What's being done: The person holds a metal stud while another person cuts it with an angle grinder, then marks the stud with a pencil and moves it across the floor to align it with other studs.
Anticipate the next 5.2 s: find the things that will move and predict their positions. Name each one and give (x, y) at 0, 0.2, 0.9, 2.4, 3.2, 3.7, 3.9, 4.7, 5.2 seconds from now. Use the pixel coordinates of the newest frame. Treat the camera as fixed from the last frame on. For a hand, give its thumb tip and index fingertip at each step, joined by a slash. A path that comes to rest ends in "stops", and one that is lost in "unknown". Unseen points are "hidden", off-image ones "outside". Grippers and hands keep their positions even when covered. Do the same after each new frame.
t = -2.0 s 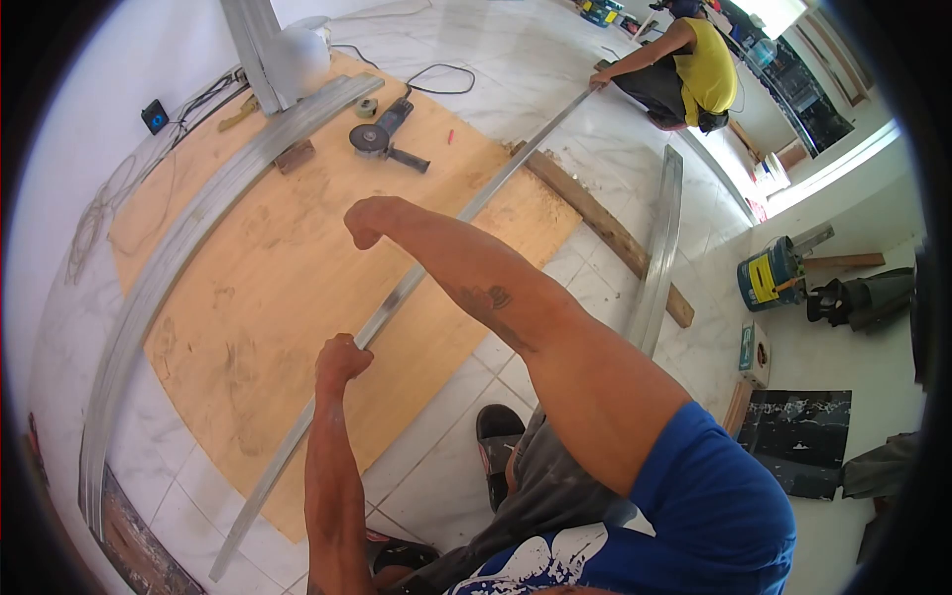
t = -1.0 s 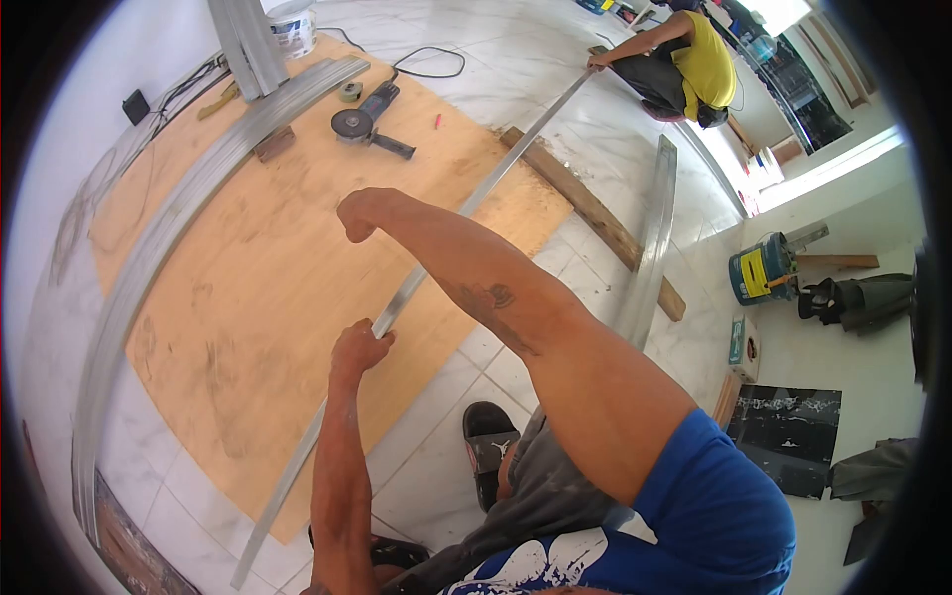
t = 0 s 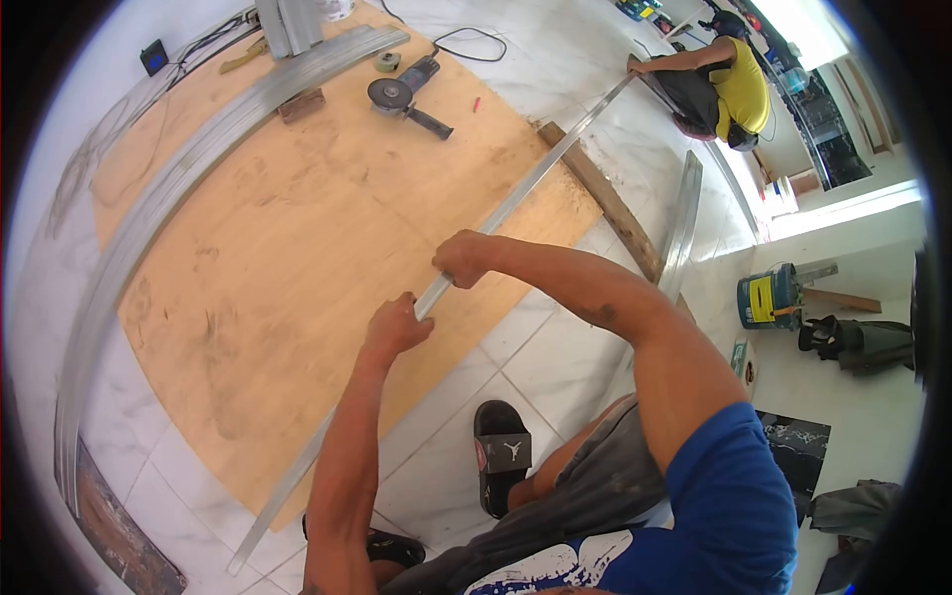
left hand: (428, 321)/(412, 309) (427, 322)/(409, 334) (425, 312)/(385, 307) stops

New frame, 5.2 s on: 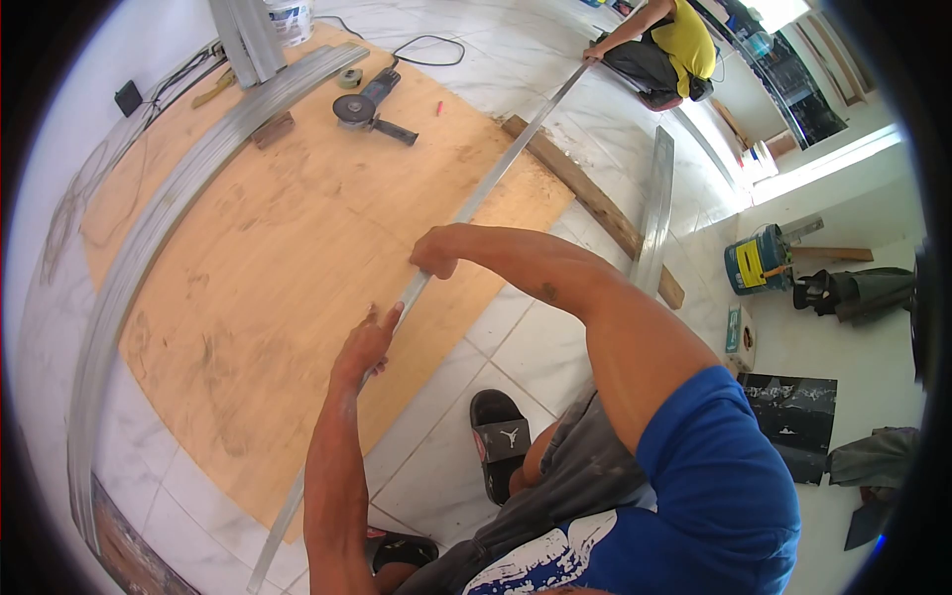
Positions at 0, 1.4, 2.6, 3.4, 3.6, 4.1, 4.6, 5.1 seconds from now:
long thin silver metal stud: (415, 287) (413, 291) (414, 289) (430, 267) (431, 267) (435, 261) (439, 254) (439, 254)
left hand: (401, 307)/(371, 309) (398, 305)/(369, 311) (397, 305)/(369, 311) (387, 340)/(373, 346) (350, 432)/(332, 427) (330, 453)/(321, 447) stops
right hand: (442, 268)/(435, 267) (442, 268)/(433, 270) (444, 167)/(468, 159) (469, 186)/(483, 192) stops

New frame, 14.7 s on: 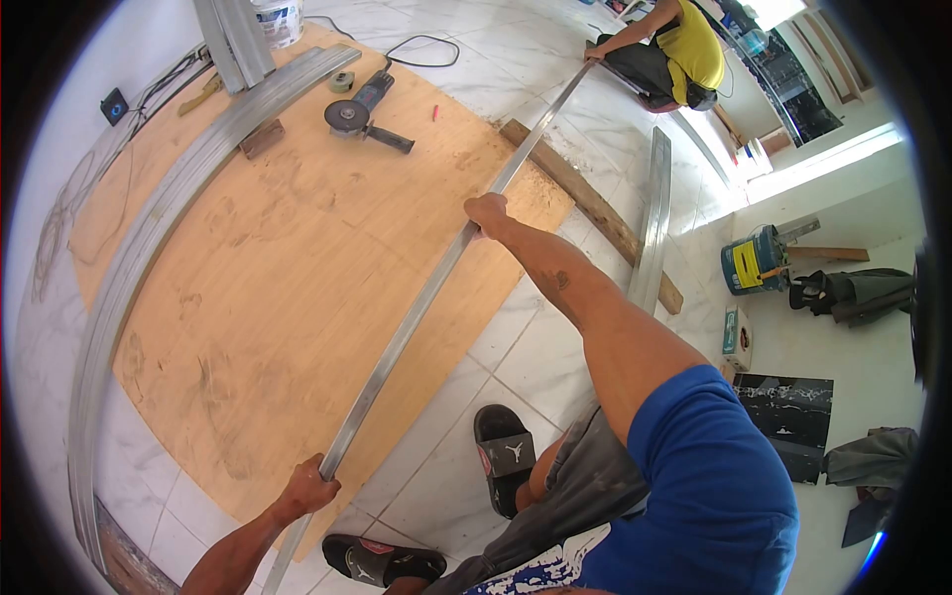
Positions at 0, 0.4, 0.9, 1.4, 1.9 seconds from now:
long thin silver metal stud: (440, 274) (439, 275) (439, 276) (439, 275) (467, 264)
left hand: (333, 482)/(325, 475) (333, 483)/(325, 475) (333, 483)/(325, 476) (333, 484)/(326, 476) (364, 471)/(353, 461)
right hand: (467, 204)/(489, 207) (466, 204)/(489, 206) (466, 205)/(489, 207) (467, 206)/(488, 207) (487, 196)/(501, 202)

